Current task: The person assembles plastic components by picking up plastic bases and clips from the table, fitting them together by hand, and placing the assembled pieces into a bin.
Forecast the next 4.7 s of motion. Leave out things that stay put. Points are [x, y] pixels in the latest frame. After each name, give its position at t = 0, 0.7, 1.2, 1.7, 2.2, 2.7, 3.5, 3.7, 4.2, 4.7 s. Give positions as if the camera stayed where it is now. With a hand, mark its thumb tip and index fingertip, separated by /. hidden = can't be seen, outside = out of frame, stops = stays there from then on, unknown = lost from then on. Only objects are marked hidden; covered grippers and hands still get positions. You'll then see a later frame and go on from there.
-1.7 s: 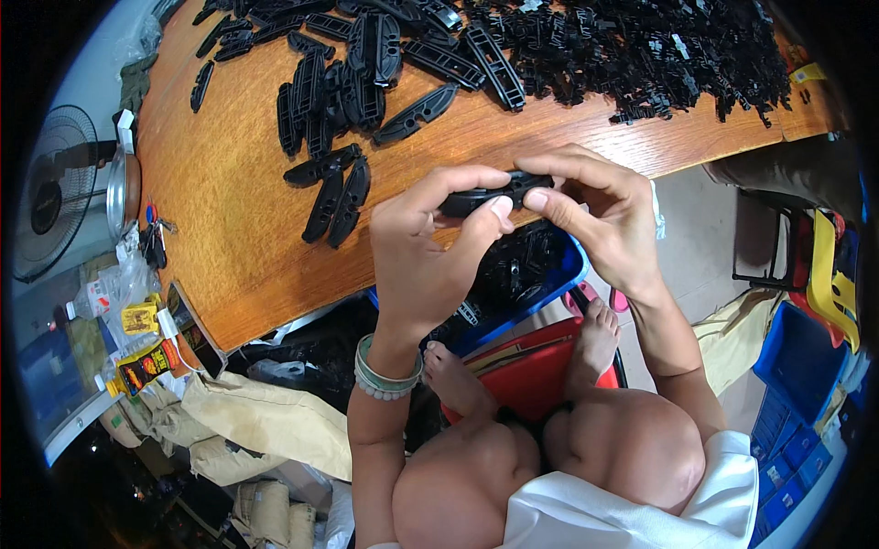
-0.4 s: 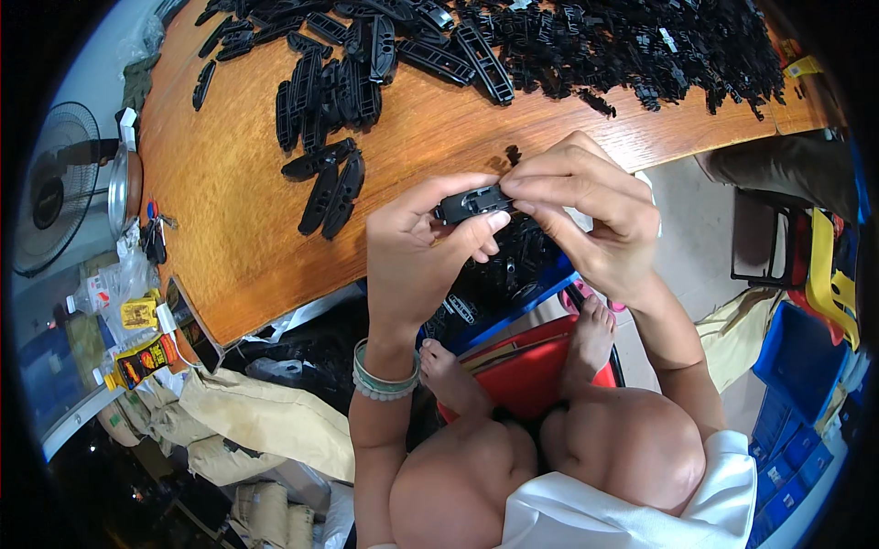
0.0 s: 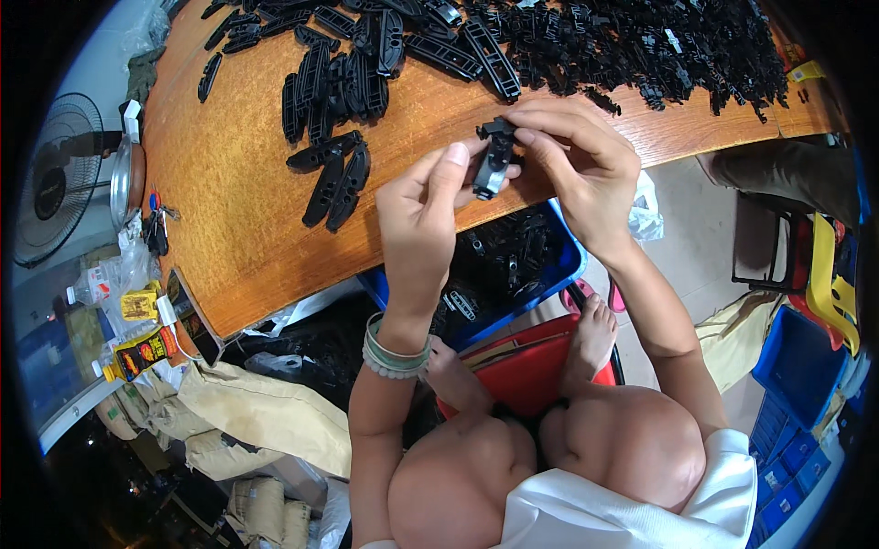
black oblong plastic base: [492, 165] [482, 186] [473, 209] [475, 272] hidden hidden hidden hidden hidden hidden
black oblong plastic base: [349, 187] [349, 187] [349, 187] [349, 187] [411, 177] [462, 203] [456, 220] [475, 231] hidden hidden
black oblong plastic base: [323, 191] [323, 191] [323, 191] [323, 191] [323, 191] [323, 191] [323, 191] [323, 191] [386, 184] [462, 191]
small black plastic clip: [496, 130] [495, 156] [487, 200] hidden hidden hidden hidden hidden hidden hidden
small black plastic clip: hidden hidden [498, 152] [498, 152] [492, 140] [468, 195] [462, 210] hidden hidden hidden
small black plastic clip: [602, 100] [602, 100] [602, 100] [602, 100] [602, 100] [602, 100] [602, 100] [602, 100] [600, 107] [504, 175]
left hand: [476, 159]/[474, 131] [489, 192]/[476, 162] [483, 221]/[484, 188] [473, 260]/[456, 235] [399, 204]/[388, 181] [471, 220]/[459, 180] [458, 231]/[456, 204] [473, 242]/[477, 214] [381, 209]/[357, 178] [459, 210]/[436, 178]
right hand: [529, 135]/[515, 119] [522, 154]/[507, 140] [509, 217]/[505, 181] [513, 275]/[508, 247] [501, 157]/[491, 130] [503, 188]/[495, 181] [492, 227]/[486, 195] [508, 224]/[503, 196] [607, 115]/[610, 98] [536, 179]/[527, 161]

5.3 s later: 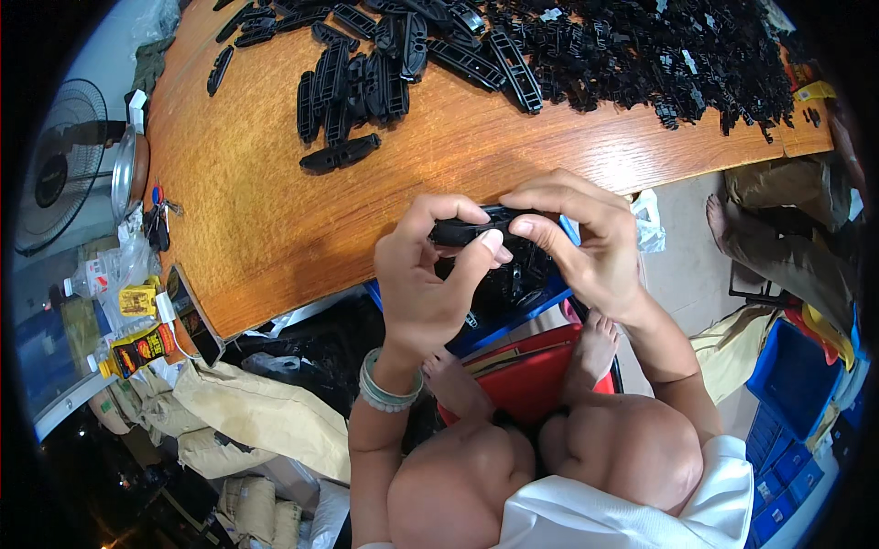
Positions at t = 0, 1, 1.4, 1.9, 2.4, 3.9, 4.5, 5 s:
black oblong plastic base: [341, 154] [443, 186] [416, 176] [431, 188] [478, 208] hidden hidden hidden
black oblong plastic base: [515, 71] [515, 71] [515, 71] [515, 71] [515, 71] [454, 134] [471, 171] [475, 175]
small black plastic clip: hidden hidden hidden [557, 29] [499, 195] hidden hidden hidden
small black plastic clip: hidden hidden hidden hidden hidden [569, 31] [497, 146] [504, 169]
left hand: [490, 238]/[479, 218] [441, 214]/[443, 196] [412, 201]/[401, 187] [396, 198]/[411, 177] [479, 225]/[466, 187] [453, 146]/[427, 122] [487, 202]/[465, 142] [444, 173]/[465, 144]
right hand: [514, 227]/[512, 201] [538, 115]/[525, 69] [571, 40]/[557, 24] [562, 24]/[559, 22] [527, 182]/[513, 176] [571, 38]/[562, 14] [528, 159]/[515, 137] [529, 176]/[519, 156]

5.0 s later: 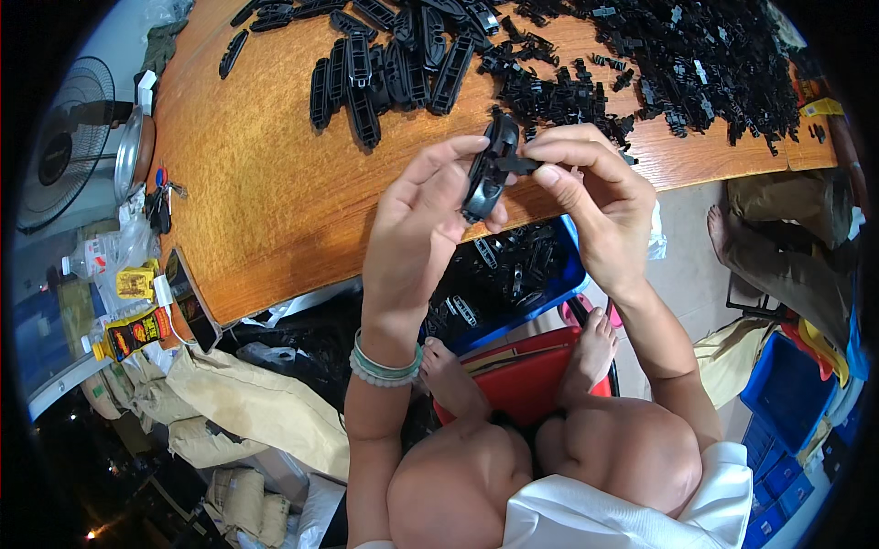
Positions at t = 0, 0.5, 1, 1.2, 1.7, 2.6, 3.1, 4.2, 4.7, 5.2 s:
black oblong plastic base: [490, 167] [485, 198] [494, 281] hidden hidden hidden hidden hidden hidden hidden
black oblong plastic base: [452, 73] [452, 73] [452, 73] [455, 83] [462, 110] [488, 211] [504, 283] hidden hidden hidden
black oblong plastic base: hidden hidden hidden hidden hidden hidden hidden [415, 164] [479, 195] [480, 214]
small black plastic clip: [518, 165] [497, 192] hidden hidden hidden hidden hidden hidden hidden hidden
small black plastic clip: hidden hidden hidden hidden [636, 142] [500, 205] hidden hidden hidden hidden
small black plastic clip: hidden hidden hidden hidden hidden hidden hidden [477, 99] [510, 168] [497, 206]
left hand: [458, 165]/[478, 138] [494, 213]/[492, 179] [489, 233]/[498, 201] [474, 102]/[456, 73] [462, 128]/[432, 90] [513, 220]/[507, 185] [455, 172]/[460, 151] [411, 174]/[409, 150] [493, 206]/[482, 167] [512, 233]/[495, 195]
right hand: [542, 172]/[533, 152] [532, 191]/[529, 176] [533, 278]/[521, 257] [584, 215]/[575, 196] [638, 162]/[644, 142] [541, 214]/[532, 193] [529, 281]/[524, 256] [493, 117]/[477, 95] [536, 185]/[528, 162] [523, 211]/[516, 190]

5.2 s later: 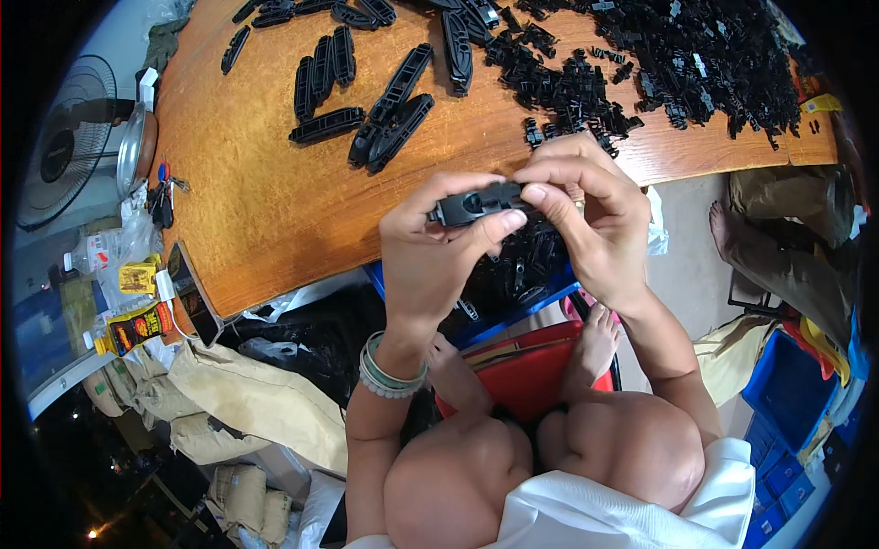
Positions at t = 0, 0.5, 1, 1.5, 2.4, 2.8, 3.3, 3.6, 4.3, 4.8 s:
black oblong plastic base: [483, 203] [507, 221] hidden hidden hidden hidden hidden hidden hidden hidden
black oblong plastic base: [400, 132] [400, 132] [434, 147] [459, 173] hidden hidden hidden hidden hidden hidden
black oblong plastic base: [372, 130] [372, 130] [372, 130] [372, 130] [404, 131] [420, 132] [466, 168] [499, 201] [488, 217] hidden
black oblong plastic base: [408, 75] [408, 75] [408, 75] [408, 75] [408, 75] [408, 75] [408, 75] [408, 75] [408, 75] [390, 126]
small black plastic clip: [532, 133] [532, 133] [524, 148] [516, 164] hidden hidden hidden hidden hidden hidden
small black plastic clip: hidden hidden hidden hidden hidden [524, 83] [504, 150] [497, 178] hidden hidden
left hand: [515, 222]/[498, 185] [498, 231]/[501, 200] [428, 175]/[421, 163] [460, 186]/[444, 161] [424, 96]/[423, 71] [435, 151]/[424, 127] [473, 179]/[463, 148] [511, 199]/[488, 143] [492, 227]/[493, 196] [393, 142]/[373, 137]
right hand: [526, 201]/[519, 179] [531, 232]/[529, 202] [526, 143]/[529, 125] [539, 170]/[529, 150] [537, 208]/[529, 179] [539, 95]/[534, 69] [526, 153]/[515, 145] [520, 169]/[508, 158] [518, 222]/[516, 191] [510, 65]/[501, 49]

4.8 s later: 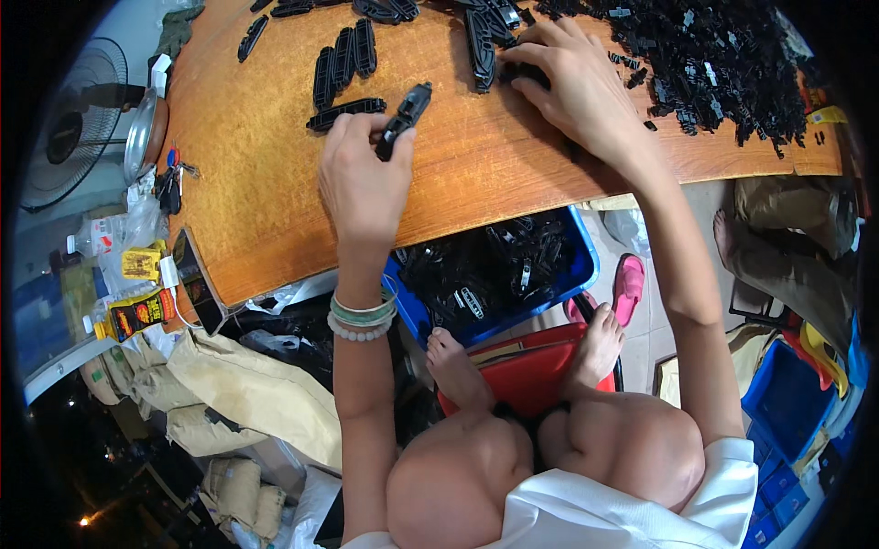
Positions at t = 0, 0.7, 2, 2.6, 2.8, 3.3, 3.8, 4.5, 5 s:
black oblong plastic base: [404, 119] [428, 132] [496, 194] hidden hidden hidden hidden hidden hidden
black oblong plastic base: [345, 113] [345, 113] [345, 113] [379, 119] [412, 131] [476, 163] [499, 180] hidden hidden
black oblong plastic base: [479, 51] [479, 51] [479, 51] [479, 51] [479, 51] [479, 51] [479, 51] [472, 43] [459, 103]
small black plastic clip: hidden [513, 53] [511, 186] hidden hidden hidden hidden hidden hidden
small black plastic clip: hidden hidden hidden hidden [540, 42] [484, 157] [510, 173] hidden hidden
left hand: [406, 135]/[385, 130] [448, 149]/[415, 143] [501, 205]/[501, 182] [374, 129]/[366, 108] [419, 152]/[399, 127] [489, 179]/[475, 151] [499, 193]/[499, 170] [476, 65]/[445, 47] [434, 104]/[437, 91]
right hand: [525, 65]/[516, 48] [537, 67]/[526, 57] [523, 197]/[514, 165] [569, 19]/[548, 6] [558, 40]/[541, 32] [516, 154]/[502, 135] [533, 192]/[525, 159] [543, 257]/[532, 233] [551, 64]/[556, 53]

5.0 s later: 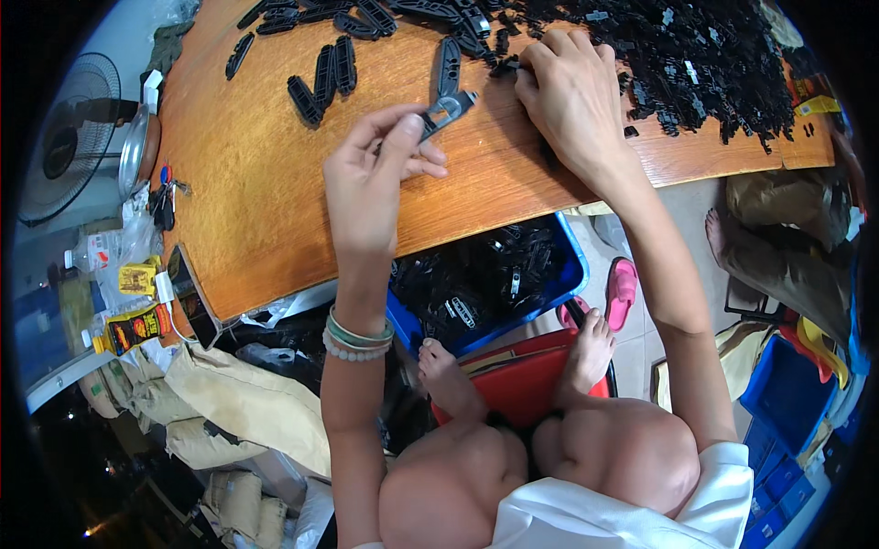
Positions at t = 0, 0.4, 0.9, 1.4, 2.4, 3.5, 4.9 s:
black oblong plastic base: [437, 118] [449, 175] [457, 191] hidden hidden hidden hidden
black oblong plastic base: [448, 67] [448, 67] [448, 67] [448, 67] [460, 144] hidden hidden
black oblong plastic base: [345, 65] [345, 65] [345, 65] [345, 65] [345, 65] [341, 55] [475, 267]
small black plastic clip: [510, 66] [457, 141] [473, 179] hidden hidden hidden hidden
left hand: [413, 121]/[417, 107] [456, 186]/[445, 155] [455, 197]/[455, 168] [463, 122]/[447, 77] [453, 166]/[448, 137] [361, 70]/[353, 49] [443, 177]/[436, 156]
right hand: [529, 74]/[535, 62] [491, 143]/[477, 128] [496, 198]/[482, 165] [522, 279]/[507, 257] [521, 120]/[516, 102] [521, 95]/[514, 74] [511, 255]/[504, 232]

